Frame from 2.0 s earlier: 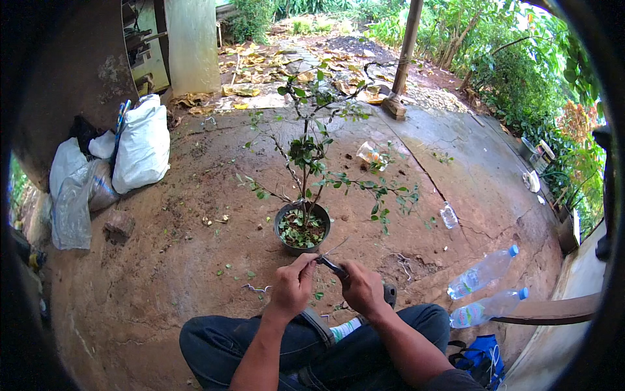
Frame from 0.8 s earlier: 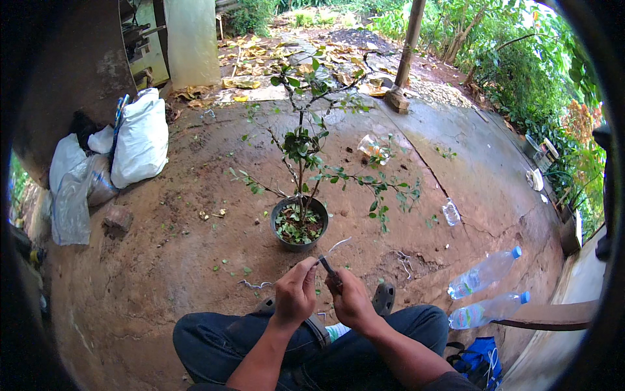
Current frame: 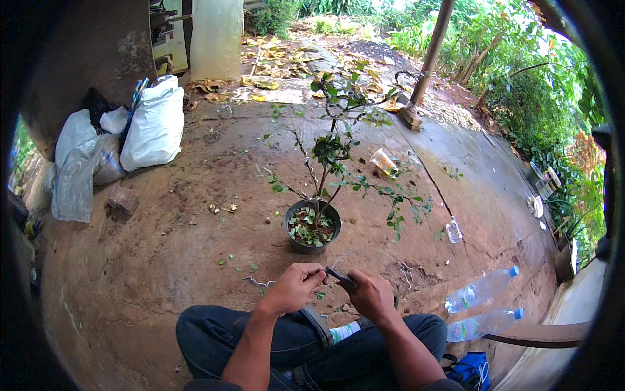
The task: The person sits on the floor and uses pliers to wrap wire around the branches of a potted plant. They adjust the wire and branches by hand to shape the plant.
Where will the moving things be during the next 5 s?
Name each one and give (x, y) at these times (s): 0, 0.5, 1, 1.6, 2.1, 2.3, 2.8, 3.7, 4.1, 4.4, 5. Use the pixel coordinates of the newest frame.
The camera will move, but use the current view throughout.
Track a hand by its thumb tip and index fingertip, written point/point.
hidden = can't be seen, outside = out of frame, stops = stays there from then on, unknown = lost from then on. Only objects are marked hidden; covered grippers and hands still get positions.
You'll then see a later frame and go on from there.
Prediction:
red-handled pliers: (342, 279) (348, 270) (345, 274) (352, 270) (353, 271) (357, 265) (364, 264) (377, 260) (380, 255) (392, 250) (352, 267)
length of thin wire: (330, 268) (339, 257) (340, 261) (339, 264) (337, 269) (343, 262) (348, 256) (355, 254) (357, 252) (364, 252) (344, 259)
left hand: (326, 274)/(325, 283) (328, 265)/(328, 262) (329, 266)/(328, 267) (334, 267)/(335, 274) (331, 271)/(334, 284) (334, 264)/(341, 271) (332, 263)/(337, 265) (333, 266)/(337, 269) (338, 270)/(341, 273) (340, 272)/(344, 275) (332, 266)/(335, 261)
right hand: (341, 282)/(351, 282) (345, 280)/(352, 269) (347, 278)/(353, 273) (352, 275)/(357, 272) (358, 276)/(360, 270) (360, 269)/(362, 263) (364, 267)/(365, 258) (378, 261)/(381, 253) (385, 261)/(387, 253) (391, 253)/(394, 249) (352, 273)/(354, 268)

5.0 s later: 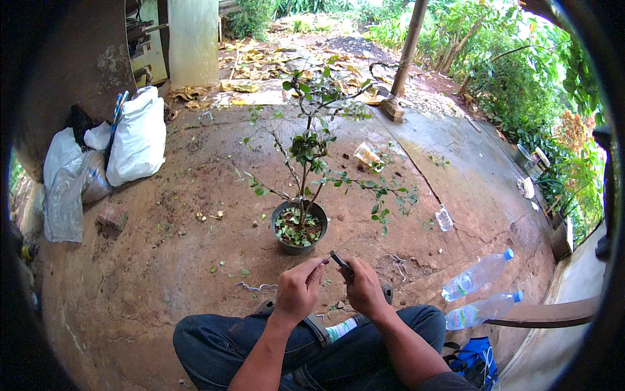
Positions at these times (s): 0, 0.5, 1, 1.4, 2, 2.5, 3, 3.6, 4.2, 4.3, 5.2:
red-handled pliers: (342, 264) (341, 264) (339, 262) (347, 259) (338, 261) (344, 260) (332, 270) (330, 271) (333, 269) (331, 268) (329, 276)
length of thin wire: (332, 257) (340, 250) (333, 248) (336, 251) (333, 246) (334, 250) (345, 246) (334, 253) (341, 246) stops
left hand: (320, 265)/(323, 260) (320, 268)/(324, 263) (320, 265)/(325, 265) (316, 263)/(323, 272) (314, 261)/(324, 275) (317, 265)/(323, 276) (316, 266)/(315, 266) (312, 265)/(312, 275) (318, 270)/(317, 269) (317, 270)/(315, 268) (311, 273)/(310, 271)
right hand: (342, 271)/(343, 265) (342, 271)/(343, 264) (344, 270)/(348, 266) (348, 268)/(351, 265) (342, 269)/(347, 267) (346, 267)/(349, 264) (334, 280)/(339, 277) (339, 278)/(340, 272) (334, 278)/(339, 276) (333, 279)/(338, 277) (328, 287)/(332, 283)

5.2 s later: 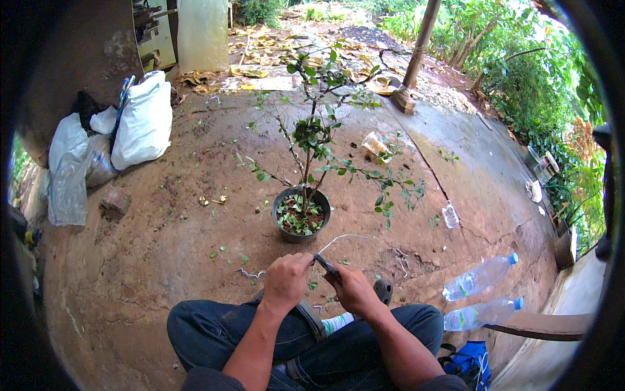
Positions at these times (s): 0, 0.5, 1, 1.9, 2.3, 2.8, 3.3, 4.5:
length of thin wire: (342, 237) (321, 249) (327, 244) (333, 234) (325, 237) (342, 227) (339, 226) (335, 226)
left hand: (310, 264)/(309, 261) (303, 268)/(301, 271) (304, 267)/(302, 265) (304, 264)/(301, 268) (302, 262)/(299, 264) (302, 261)/(306, 257) (302, 264)/(308, 258) (313, 258)/(313, 256)

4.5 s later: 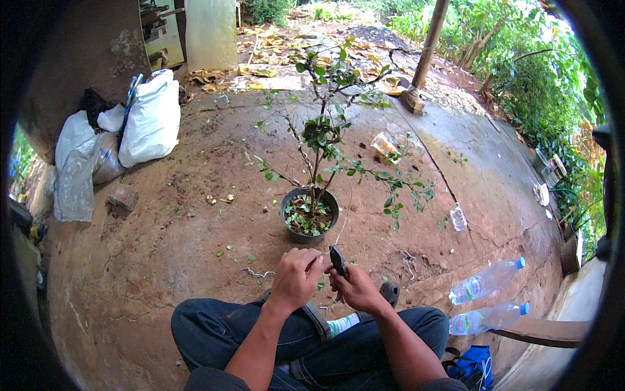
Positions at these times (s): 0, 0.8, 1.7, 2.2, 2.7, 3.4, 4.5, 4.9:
length of thin wire: (343, 227) (333, 241) (337, 221) (332, 233) (353, 216) (350, 216) (352, 215) (335, 233)
left hand: (321, 259)/(320, 257) (318, 259)/(315, 262) (324, 263)/(327, 271) (324, 257)/(329, 265) (326, 261)/(323, 258) (318, 257)/(318, 254) (320, 260)/(323, 267) (321, 258)/(323, 266)
right hand: (330, 273)/(328, 276) (339, 274)/(334, 269) (329, 280)/(325, 271) (332, 273)/(335, 270) (334, 274)/(338, 272) (335, 273)/(336, 271) (338, 269)/(341, 265) (334, 278)/(333, 275)

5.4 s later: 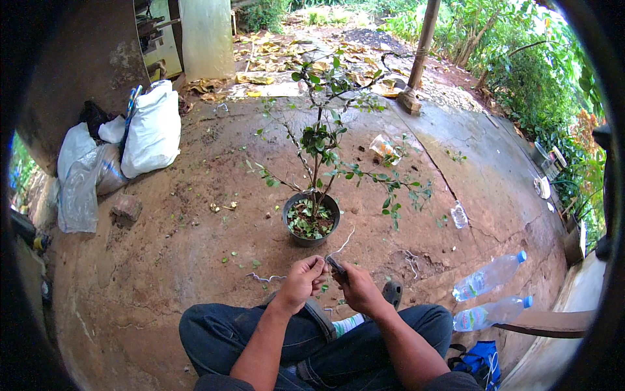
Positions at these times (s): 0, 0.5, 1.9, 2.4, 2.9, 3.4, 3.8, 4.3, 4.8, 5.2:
red-handled pliers: (337, 268) (337, 266) (349, 257) (341, 263) (346, 263) (337, 267) (343, 263) (328, 294) stops
length of thin wire: (344, 244) (346, 245) (351, 238) (345, 224) (354, 230) (331, 252) (337, 245) (337, 259) (381, 252) (390, 246)
left hand: (323, 259)/(326, 270) (324, 258)/(319, 268) (329, 271)/(330, 286) (330, 261)/(335, 260) (322, 261)/(325, 253) (323, 262)/(323, 271) (318, 265)/(319, 270) (319, 267)/(320, 269) (354, 298)/(357, 307) (356, 303)/(354, 313)
right hand: (338, 279)/(338, 272) (342, 275)/(346, 274) (350, 265)/(355, 263) (345, 270)/(348, 267) (345, 276)/(343, 272) (345, 277)/(348, 275) (344, 274)/(350, 272) (349, 251)/(337, 254) (393, 236)/(384, 239) (410, 227)/(403, 229)

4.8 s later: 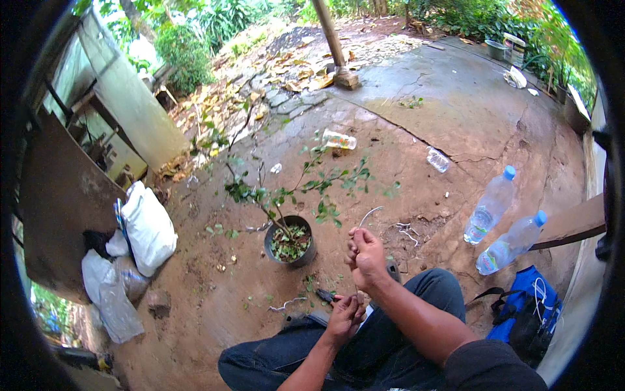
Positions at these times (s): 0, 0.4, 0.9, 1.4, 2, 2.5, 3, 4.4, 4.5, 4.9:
length of thin wire: (355, 244) (354, 238) (357, 235) (304, 233) (308, 226) (322, 241) (297, 232) (327, 221) (326, 221) (325, 205)
left hand: (353, 295)/(361, 301) (350, 300)/(357, 308) (352, 284)/(358, 288) (288, 225)/(293, 223) (288, 225)/(288, 221) (279, 210)/(279, 211) (273, 209)/(270, 207) (273, 214)/(280, 214) (274, 217)/(282, 216) (273, 221)/(273, 216)
right hand: (356, 226)/(349, 232) (361, 213)/(354, 219) (368, 203)/(360, 211) (318, 237)/(314, 238) (306, 218)/(302, 222) (308, 212)/(305, 217) (292, 223)/(288, 225) (299, 216)/(294, 212) (298, 216)/(289, 205) (289, 217)/(286, 201)

